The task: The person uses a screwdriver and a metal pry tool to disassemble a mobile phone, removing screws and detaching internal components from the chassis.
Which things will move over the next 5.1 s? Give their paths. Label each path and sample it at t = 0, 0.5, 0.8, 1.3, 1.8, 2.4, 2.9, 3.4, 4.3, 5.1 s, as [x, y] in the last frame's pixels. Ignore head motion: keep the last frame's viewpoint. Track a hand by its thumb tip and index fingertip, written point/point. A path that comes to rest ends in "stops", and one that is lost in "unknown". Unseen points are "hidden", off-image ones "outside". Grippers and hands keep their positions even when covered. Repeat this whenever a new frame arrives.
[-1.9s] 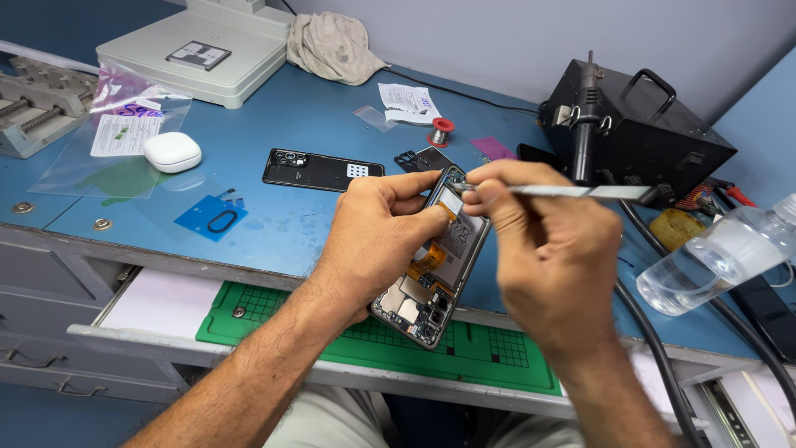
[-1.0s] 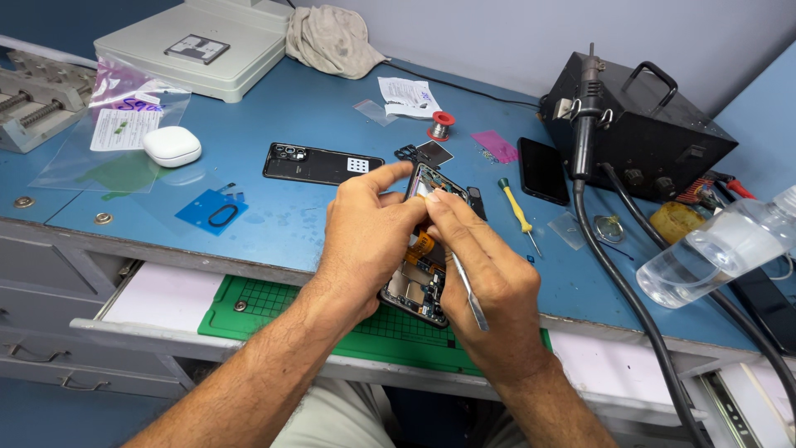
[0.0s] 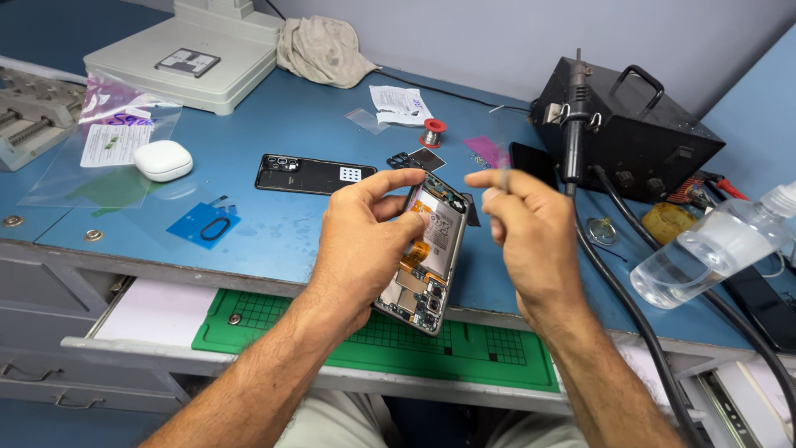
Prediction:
opened smartphone chassis: [425, 254] [429, 253] [434, 254] [434, 260] [416, 270] [408, 244] stops
metal pry tool: [505, 178] [481, 191] [492, 203] [467, 229] [487, 241] [492, 222] [502, 207] [490, 204] hidden hidden
small teal circuit board: [440, 190] [444, 186] [451, 188] [448, 197] [455, 208] [463, 218] [452, 216] [440, 212] [431, 213] [419, 217]
left hand: [422, 224]/[422, 176] [433, 219]/[437, 173] [435, 221]/[439, 176] [436, 225]/[434, 182] [443, 229]/[438, 215] [425, 241]/[443, 211] [460, 252]/[450, 184] [451, 234]/[435, 188] [434, 236]/[417, 191] [425, 240]/[403, 198]
right hand: [487, 192]/[470, 180] [463, 214]/[460, 191] [471, 207]/[471, 185] [469, 200]/[481, 206] [469, 220]/[478, 226] [462, 237]/[472, 203] [468, 236]/[464, 225] [473, 232]/[467, 224] [441, 232]/[440, 230] [428, 240]/[435, 226]

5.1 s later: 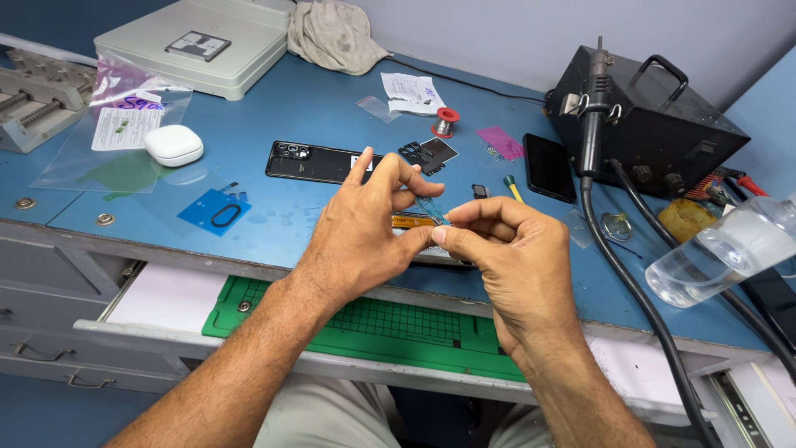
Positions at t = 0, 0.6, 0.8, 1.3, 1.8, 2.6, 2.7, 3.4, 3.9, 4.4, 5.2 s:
left hand: [436, 233]/[415, 190] [423, 211]/[418, 197] [424, 209]/[417, 204] [425, 207]/[415, 204] [422, 208]/[416, 204] [436, 220]/[435, 204] [437, 224]/[437, 208] [432, 214]/[424, 211] [429, 216]/[422, 214] [434, 217]/[426, 208] [433, 212]/[436, 195]
right hand: [440, 234]/[447, 219] [461, 220]/[458, 213] [465, 219]/[460, 211] [463, 218]/[461, 212] [463, 220]/[459, 213] [464, 224]/[458, 220] [462, 225]/[456, 220] [617, 229]/[624, 212] [604, 264]/[614, 252] [567, 234]/[573, 214] [454, 214]/[457, 203]

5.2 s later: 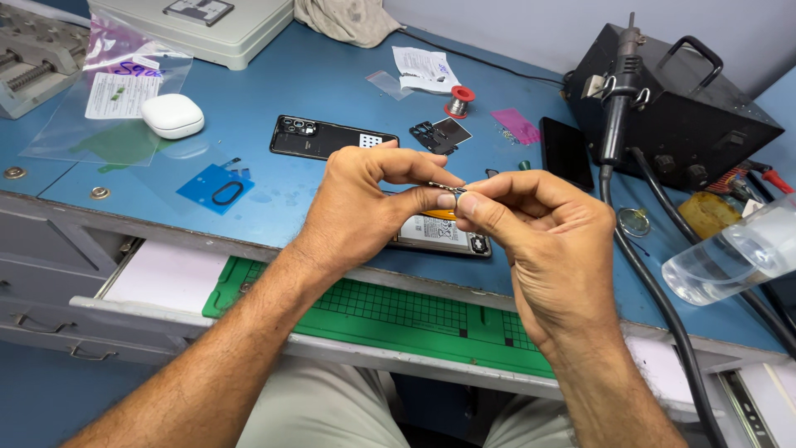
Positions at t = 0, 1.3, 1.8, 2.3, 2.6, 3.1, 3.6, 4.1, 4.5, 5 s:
small teal circuit board: [449, 189] [447, 197] [450, 199] [450, 199] [454, 200] [459, 192] [463, 193] [482, 200] [488, 205] [479, 210]
left hand: [449, 199]/[453, 181] [455, 213]/[455, 190] [454, 216]/[456, 190] [452, 218]/[454, 176] [443, 211]/[450, 156] [451, 207]/[451, 147] [448, 204]/[450, 171] [389, 129]/[404, 95] [426, 221]/[428, 149] [429, 263]/[416, 198]
right hand: [473, 203]/[477, 190] [473, 210]/[479, 194] [471, 220]/[483, 201] [474, 224]/[482, 207] [478, 224]/[489, 208] [490, 203]/[492, 193] [501, 196]/[489, 199] [486, 212]/[485, 199] [494, 209]/[493, 211] [488, 210]/[489, 212]

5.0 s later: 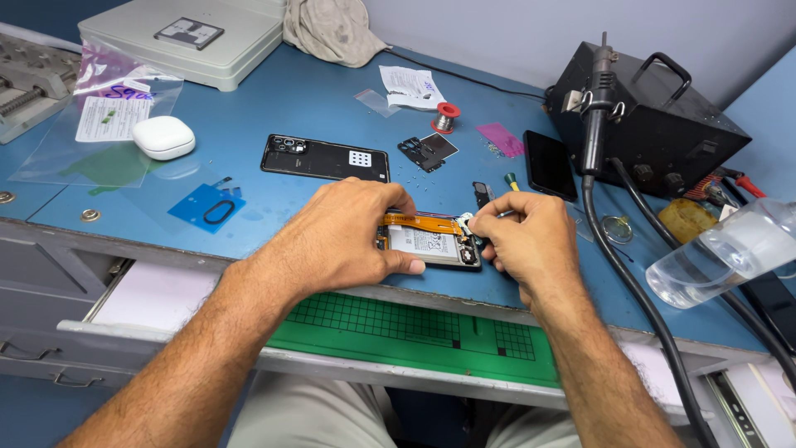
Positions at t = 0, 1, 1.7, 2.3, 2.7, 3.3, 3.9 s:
opened smartphone chassis: [412, 240] [415, 240] [410, 238] [411, 237] [410, 239] [357, 222] [363, 223]
left hand: [419, 277]/[405, 213] [427, 231]/[403, 213] [417, 205]/[397, 206] [415, 201]/[395, 204] [415, 203]/[393, 204] [461, 243]/[462, 182] [472, 233]/[457, 193]
right hand: [476, 222]/[477, 224] [475, 221]/[473, 221] [477, 233]/[472, 224] [473, 244]/[474, 226] [470, 243]/[473, 231] [474, 242]/[468, 232] [482, 243]/[477, 230]

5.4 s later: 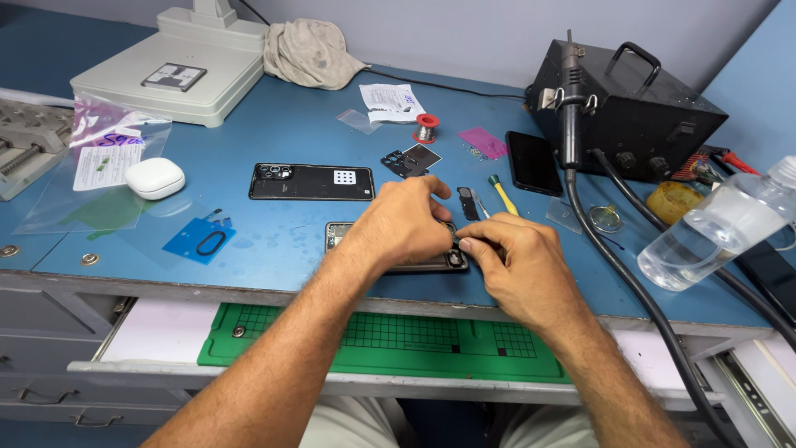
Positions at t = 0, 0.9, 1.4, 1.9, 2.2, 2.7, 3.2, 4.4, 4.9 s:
opened smartphone chassis: [392, 258] [351, 240] [350, 241] [402, 261] [420, 250] [416, 243] [429, 295] [417, 316] [416, 318]
small teal circuit board: hidden hidden hidden hidden [453, 232] [454, 207] [451, 213] [435, 222] [435, 223]
left hand: [438, 233]/[443, 197] [446, 236]/[443, 201] [454, 235]/[442, 201] [441, 238]/[445, 195] [422, 296]/[417, 190] [446, 273]/[410, 223] [407, 217]/[434, 202] [404, 225]/[426, 209] [409, 227]/[432, 209]
right hand: [464, 243]/[459, 236] [464, 247]/[460, 238] [455, 251]/[457, 238] [458, 247]/[458, 242] [455, 252]/[462, 244] [468, 227]/[466, 208] [483, 222]/[465, 205] [463, 230]/[457, 214] [463, 232]/[459, 220]

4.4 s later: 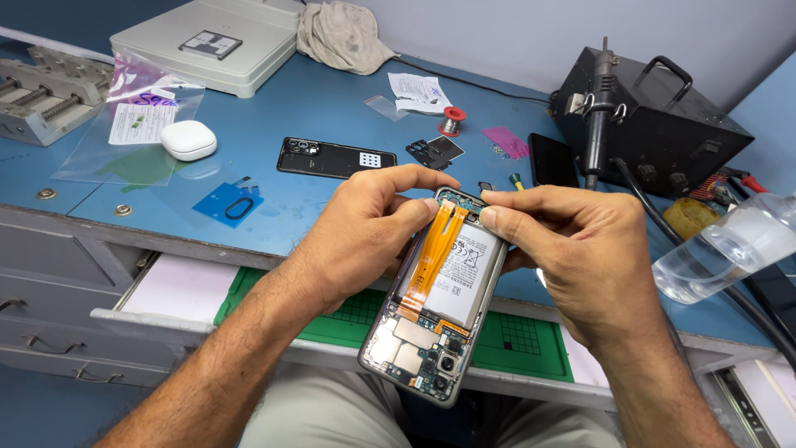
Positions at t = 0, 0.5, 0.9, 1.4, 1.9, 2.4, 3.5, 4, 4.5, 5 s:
opened smartphone chassis: [437, 295] [435, 296] [436, 299] [441, 298] [445, 294] [452, 281] [458, 265] [456, 269] [457, 272] [449, 268]
small teal circuit board: [464, 205] [464, 206] [466, 208] [464, 209] [463, 207] [479, 202] [477, 189] [471, 196] [468, 198] [462, 194]
left hand: [434, 204]/[455, 193] [439, 206]/[461, 193] [439, 212]/[457, 190] [455, 265]/[450, 173] [456, 273]/[463, 189] [462, 247]/[461, 200] [460, 244]/[467, 192] [463, 249]/[462, 194] [461, 255]/[459, 204] [455, 254]/[455, 195]
right hand: [491, 215]/[486, 199] [492, 216]/[488, 205] [493, 217]/[490, 204] [495, 217]/[489, 205] [497, 211]/[487, 202] [507, 203]/[497, 192] [504, 212]/[497, 201] [508, 188]/[548, 140] [496, 199]/[524, 144] [499, 192]/[540, 152]

